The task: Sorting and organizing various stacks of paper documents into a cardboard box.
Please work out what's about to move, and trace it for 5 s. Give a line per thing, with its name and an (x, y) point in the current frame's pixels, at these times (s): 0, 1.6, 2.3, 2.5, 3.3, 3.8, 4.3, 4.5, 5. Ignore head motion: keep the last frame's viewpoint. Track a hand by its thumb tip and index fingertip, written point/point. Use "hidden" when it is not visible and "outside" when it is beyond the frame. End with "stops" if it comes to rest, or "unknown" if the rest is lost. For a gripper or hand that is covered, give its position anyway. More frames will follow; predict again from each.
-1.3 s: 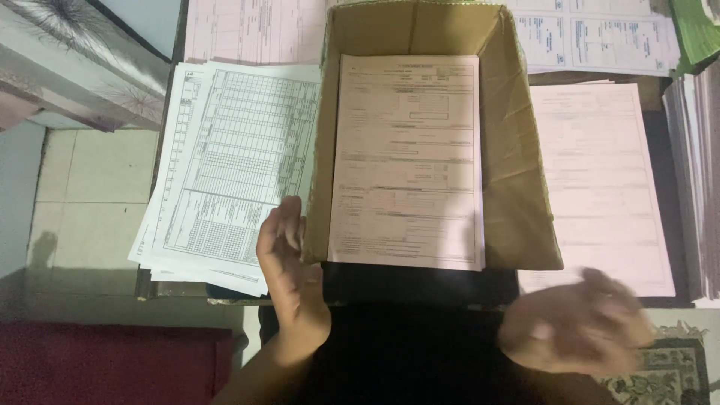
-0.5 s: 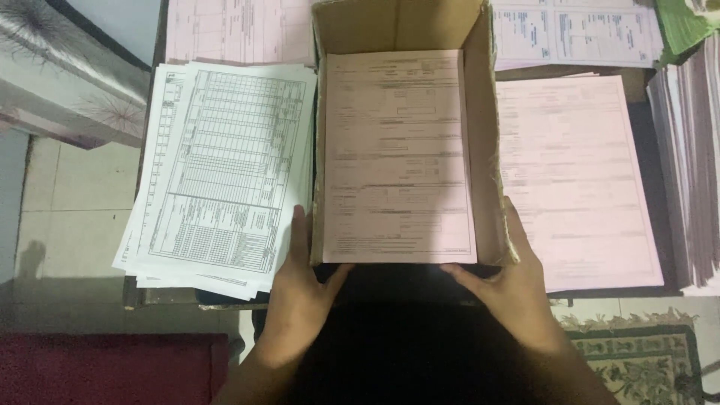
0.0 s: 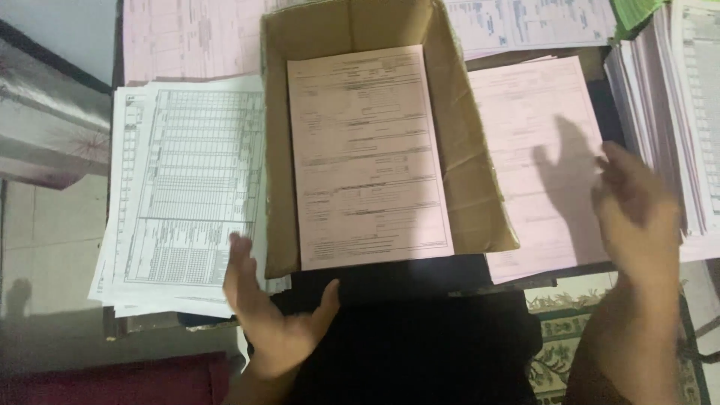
batch of faintly printed pink forms: (538, 166) hidden (405, 89) (391, 83) (380, 128) (361, 167) (361, 158) (365, 154) (365, 154)
left hand: (332, 283)/(246, 250) (365, 190)/(318, 90) (286, 151)/(249, 103) (289, 166)/(227, 116) (311, 231)/(292, 181) (332, 226)/(282, 176) (278, 255)/(233, 234) (279, 262)/(248, 213) (277, 290)/(272, 218)

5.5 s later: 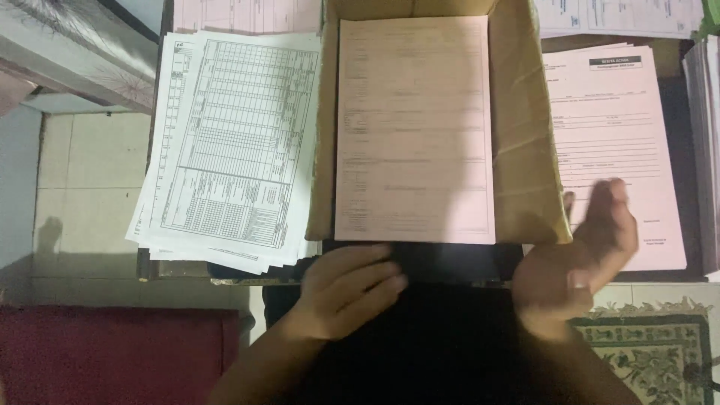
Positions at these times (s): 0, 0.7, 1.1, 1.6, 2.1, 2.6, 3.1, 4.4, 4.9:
pink forms with dark header: (608, 158) (608, 158) (608, 158) (608, 158) (619, 152) (685, 88) (579, 98) (462, 92) (429, 118)
left hand: (389, 266)/(391, 273) (396, 244)/(397, 219) (396, 245)/(395, 223) (397, 251)/(400, 229) (398, 251)/(403, 229) (434, 245)/(430, 205) (416, 170)/(407, 92) (354, 158)/(326, 108) (354, 181)/(315, 113)
right hand: (578, 274)/(611, 202) (596, 249)/(598, 222) (582, 279)/(591, 215) (612, 210)/(675, 178) (651, 179)/(665, 167) outside (693, 117)/outside (497, 154)/(517, 115) (485, 179)/(535, 85)

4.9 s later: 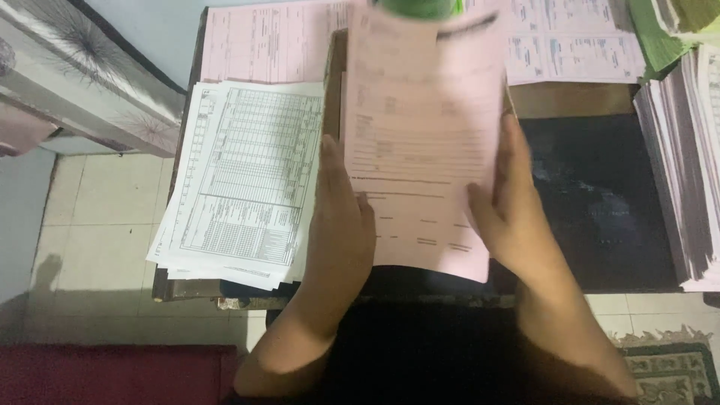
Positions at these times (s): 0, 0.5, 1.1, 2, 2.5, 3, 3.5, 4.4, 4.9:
pink forms with dark header: (423, 141) (407, 165) (419, 158) (419, 158) (419, 158) (419, 158) (419, 158) (420, 156) (429, 156)
left hand: (362, 196)/(331, 140) (326, 240)/(303, 194) (320, 259)/(305, 207) (388, 268)/(342, 202) (387, 261)/(331, 204) (390, 266)/(311, 213) (443, 266)/(448, 253) (478, 251)/(498, 237) (485, 254)/(498, 237)
right hand: (473, 193)/(504, 115) (415, 277)/(398, 228) (546, 275)/(586, 233) (470, 278)/(496, 218) (467, 266)/(502, 205) (477, 277)/(502, 213) (480, 262)/(512, 212) (502, 275)/(531, 203) (510, 274)/(538, 206)

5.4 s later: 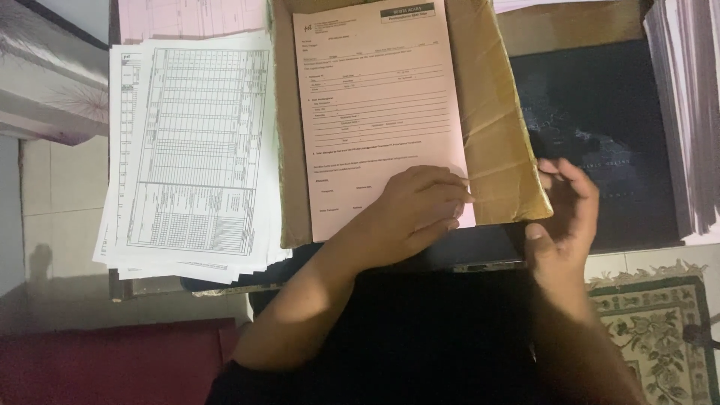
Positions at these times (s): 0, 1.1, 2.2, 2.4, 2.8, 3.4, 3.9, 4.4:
left hand: (454, 224)/(468, 206) (413, 233)/(437, 183) (404, 218)/(420, 179) (402, 217)/(417, 175) (402, 211)/(418, 170) (404, 212)/(420, 173) (403, 210)/(417, 167) (405, 212)/(419, 166)
right hand: (526, 223)/(560, 166) (503, 241)/(483, 244) (441, 236)/(439, 231) (418, 231)/(416, 233) (402, 225)/(404, 226) stops

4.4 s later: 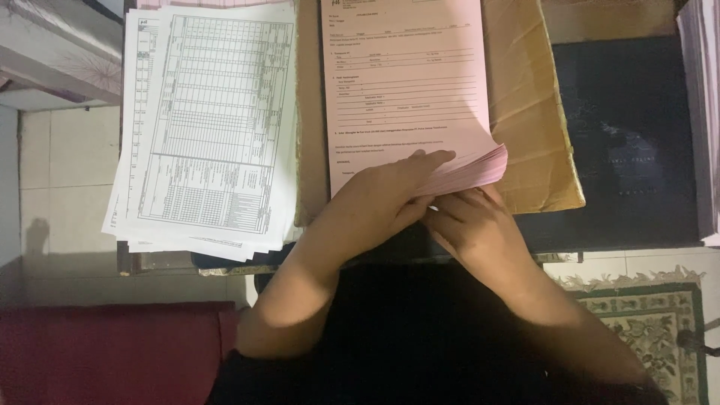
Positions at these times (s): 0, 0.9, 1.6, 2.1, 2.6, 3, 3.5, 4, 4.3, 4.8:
pink forms with dark header: (407, 99) (402, 101) (405, 97) (406, 98) (405, 97) (407, 93) (405, 96) (414, 95) (416, 96) (424, 106)
left hand: (428, 200)/(446, 153) (403, 223)/(424, 195) (406, 221)/(431, 201) (408, 219)/(430, 202) (411, 228)/(426, 201) (412, 222)/(421, 199) (409, 219)/(426, 204) (409, 238)/(415, 226) (405, 258)/(408, 260) (366, 276)/(355, 292)
right hand: (426, 216)/(425, 218) (429, 223)/(419, 210) (424, 212)/(425, 221) (443, 241)/(447, 235) (474, 255)/(447, 210) (468, 220)/(446, 197) (427, 190)/(413, 179) (434, 195)/(431, 180) (424, 200)/(419, 159) (432, 216)/(432, 167)

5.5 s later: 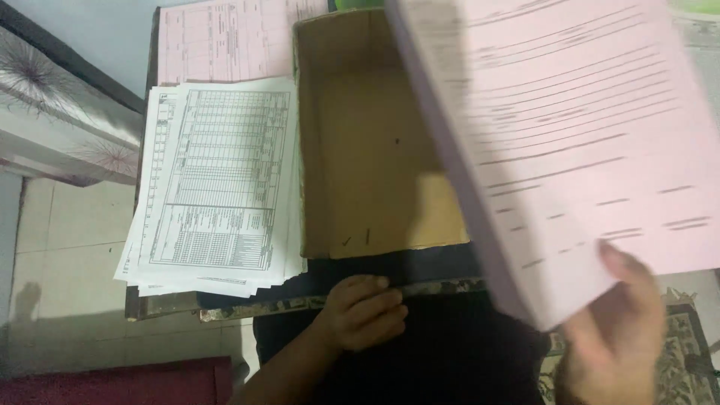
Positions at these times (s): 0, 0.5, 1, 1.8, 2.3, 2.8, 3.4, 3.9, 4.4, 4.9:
cardboard box: (388, 137) (388, 137) (388, 137) (388, 137) (388, 137) (387, 136) (404, 138) (427, 138) (409, 132) (409, 132)
pink forms with dark header: (568, 129) (639, 140) (577, 163) (566, 154) (566, 154) (551, 159) (555, 162) (571, 159) stops
left hand: (404, 311)/(402, 306) (399, 265)/(404, 238) (401, 261)/(405, 239) (404, 261)/(407, 241) (455, 262)/(446, 208) (500, 239)/(472, 172) (488, 235)/(497, 171) (522, 271)/(494, 182) (219, 260)/(215, 232) (220, 235)/(195, 211)
right hand: (547, 305)/(598, 249) (639, 263)/(633, 206) (603, 244)/(585, 229) (605, 246)/(577, 228) (673, 185)/(645, 194) (607, 139)/(632, 104) (593, 142)/(603, 108) (608, 143)/(640, 96) (466, 357)/(440, 349) (299, 298)/(302, 254)

